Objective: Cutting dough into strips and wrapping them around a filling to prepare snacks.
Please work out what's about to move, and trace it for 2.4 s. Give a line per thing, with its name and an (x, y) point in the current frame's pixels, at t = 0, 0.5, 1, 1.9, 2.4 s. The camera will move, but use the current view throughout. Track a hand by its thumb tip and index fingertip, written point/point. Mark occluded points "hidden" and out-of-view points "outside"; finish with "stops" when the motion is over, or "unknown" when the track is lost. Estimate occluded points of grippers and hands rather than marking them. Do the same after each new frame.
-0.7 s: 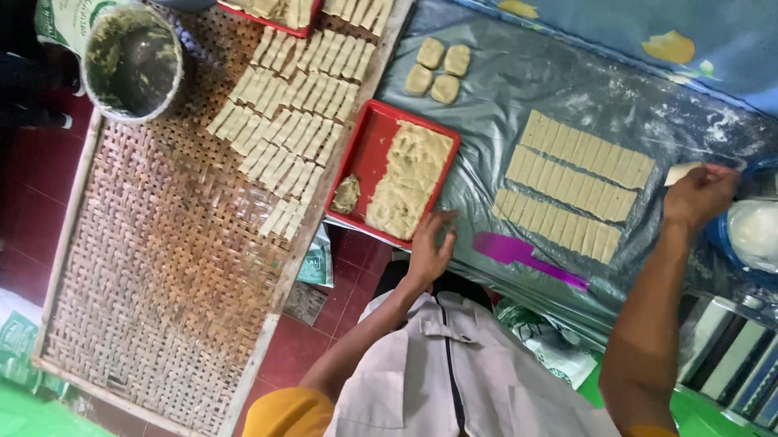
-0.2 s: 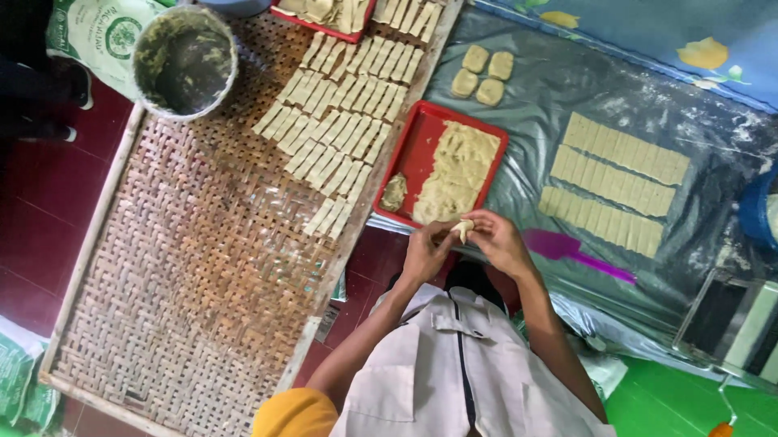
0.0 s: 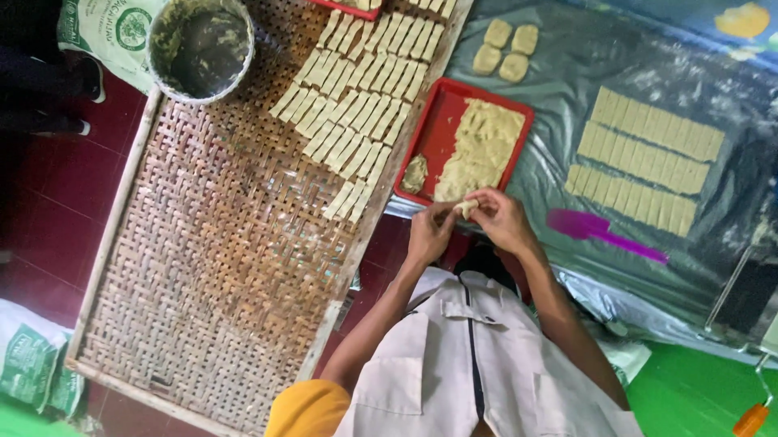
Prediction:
small pale dough piece: (466, 208) (417, 179) (418, 171) (420, 182) (417, 188)
left hand: (462, 210)/(462, 208) (411, 185)/(405, 179) (421, 183)/(408, 174) (415, 191)/(405, 177) (412, 196)/(411, 173)
right hand: (469, 213)/(465, 197) (425, 180)/(426, 175) (423, 174)/(423, 160) (424, 182)/(425, 166) (420, 191)/(416, 185)

